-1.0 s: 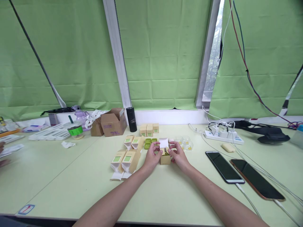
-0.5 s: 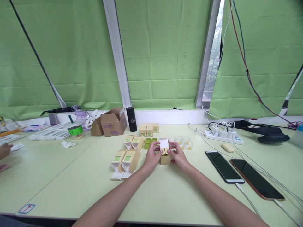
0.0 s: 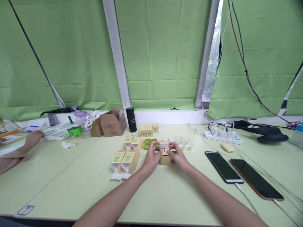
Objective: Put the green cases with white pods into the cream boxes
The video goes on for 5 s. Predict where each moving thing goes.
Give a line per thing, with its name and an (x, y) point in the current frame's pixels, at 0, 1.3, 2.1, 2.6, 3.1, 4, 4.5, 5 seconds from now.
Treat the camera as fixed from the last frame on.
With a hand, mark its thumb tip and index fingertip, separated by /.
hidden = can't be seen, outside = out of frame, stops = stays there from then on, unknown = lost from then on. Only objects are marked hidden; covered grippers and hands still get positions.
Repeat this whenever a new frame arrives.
left hand: (163, 150)/(159, 145) (161, 147)/(161, 148) (163, 150)/(162, 149) (162, 151)/(162, 148) (162, 154)/(161, 148) (160, 150)/(161, 146) (157, 148)/(158, 147) (167, 157)/(169, 144)
right hand: (166, 151)/(168, 146) (169, 152)/(168, 152) (169, 155)/(168, 155) (170, 157)/(168, 155) (170, 156)/(169, 158) (169, 158)/(167, 149) (175, 153)/(172, 150) (175, 155)/(173, 153)

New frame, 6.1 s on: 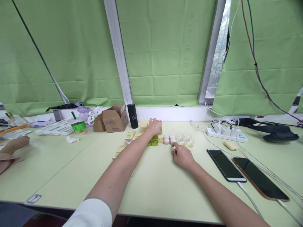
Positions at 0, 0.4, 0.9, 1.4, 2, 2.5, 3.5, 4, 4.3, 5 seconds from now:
green case: (155, 142) hidden hidden hidden hidden (155, 143) (161, 147) (165, 145) stops
left hand: (160, 131)/(161, 126) (161, 135)/(162, 128) (161, 137)/(161, 130) (162, 135)/(161, 128) (156, 145)/(157, 146) (151, 149)/(154, 148) (154, 152)/(159, 152) (161, 150)/(163, 146) (158, 149)/(163, 142) (161, 147)/(164, 142)
right hand: (174, 153)/(172, 147) (174, 153)/(172, 147) (174, 153)/(172, 147) (174, 153)/(172, 147) (174, 153)/(172, 149) (174, 153)/(172, 150) (169, 151)/(168, 144) (169, 150)/(167, 141) (169, 151)/(169, 141) (170, 150)/(171, 138)

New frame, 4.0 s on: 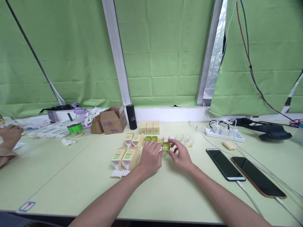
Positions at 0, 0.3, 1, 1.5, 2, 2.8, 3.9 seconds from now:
green case: (166, 146) (166, 146) (167, 146) (166, 145) (167, 145) (167, 149) (156, 140)
left hand: (161, 151)/(164, 147) (159, 150)/(164, 143) (162, 148)/(164, 142) (163, 148)/(163, 142) (162, 147)/(163, 144) (159, 150)/(170, 143) (158, 144)/(154, 136)
right hand: (169, 151)/(168, 141) (170, 151)/(169, 141) (171, 151)/(171, 139) (171, 151)/(171, 139) (170, 150)/(169, 141) (168, 152)/(167, 144) (164, 149)/(161, 147)

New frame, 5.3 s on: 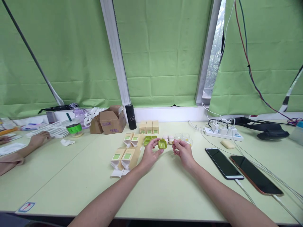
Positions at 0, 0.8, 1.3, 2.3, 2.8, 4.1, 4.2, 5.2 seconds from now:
small gold metal clip: (172, 144) (168, 145) (166, 147) (165, 146) (165, 146) (162, 147) stops
left hand: (164, 149)/(161, 140) (165, 151)/(162, 141) (165, 153)/(165, 142) (166, 154)/(167, 144) (163, 151)/(165, 141) (162, 147)/(162, 149) stops
right hand: (174, 140)/(174, 146) (169, 146)/(168, 144) (171, 147)/(166, 147) (170, 148)/(166, 149) (170, 151)/(165, 144) stops

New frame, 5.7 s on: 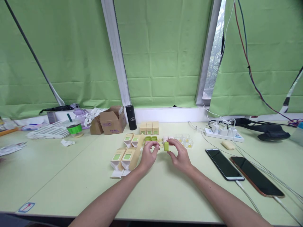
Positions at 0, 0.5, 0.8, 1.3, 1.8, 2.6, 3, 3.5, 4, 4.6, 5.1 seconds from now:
green case: (166, 146) (166, 146) (165, 146) (165, 146) (165, 146) (166, 143) (167, 144) (165, 150) (161, 144) (158, 142) (156, 141)
left hand: (158, 145)/(159, 146) (163, 152)/(163, 141) (162, 151)/(163, 142) (163, 151)/(163, 143) (163, 151)/(163, 143) (160, 151)/(161, 140) (161, 152)/(164, 141) (160, 152)/(167, 145) (161, 149)/(160, 140) (160, 146)/(156, 138) (158, 144)/(153, 137)
right hand: (170, 151)/(167, 142) (170, 151)/(166, 143) (170, 151)/(164, 147) (170, 151)/(163, 147) (170, 151)/(163, 147) (170, 147)/(168, 145) (170, 145)/(171, 148) (168, 147)/(169, 151) (174, 144)/(173, 143) (167, 144)/(165, 141) (167, 140)/(166, 138)

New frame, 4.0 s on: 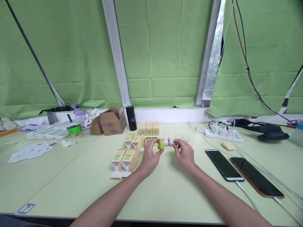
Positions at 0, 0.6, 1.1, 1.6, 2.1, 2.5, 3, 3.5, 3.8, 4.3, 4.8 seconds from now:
left hand: (161, 150)/(160, 141) (160, 147)/(156, 139) (158, 145)/(153, 138) (159, 146)/(155, 138) (160, 147)/(156, 139) (160, 148)/(157, 139) (160, 148)/(157, 140) (162, 151)/(160, 142) stops
right hand: (174, 144)/(173, 144) (167, 145)/(165, 142) (167, 141)/(166, 138) (172, 141)/(170, 143) (169, 146)/(171, 142) (167, 149)/(169, 143) (169, 147)/(169, 140) (167, 146)/(167, 143) (166, 146)/(166, 145) stops

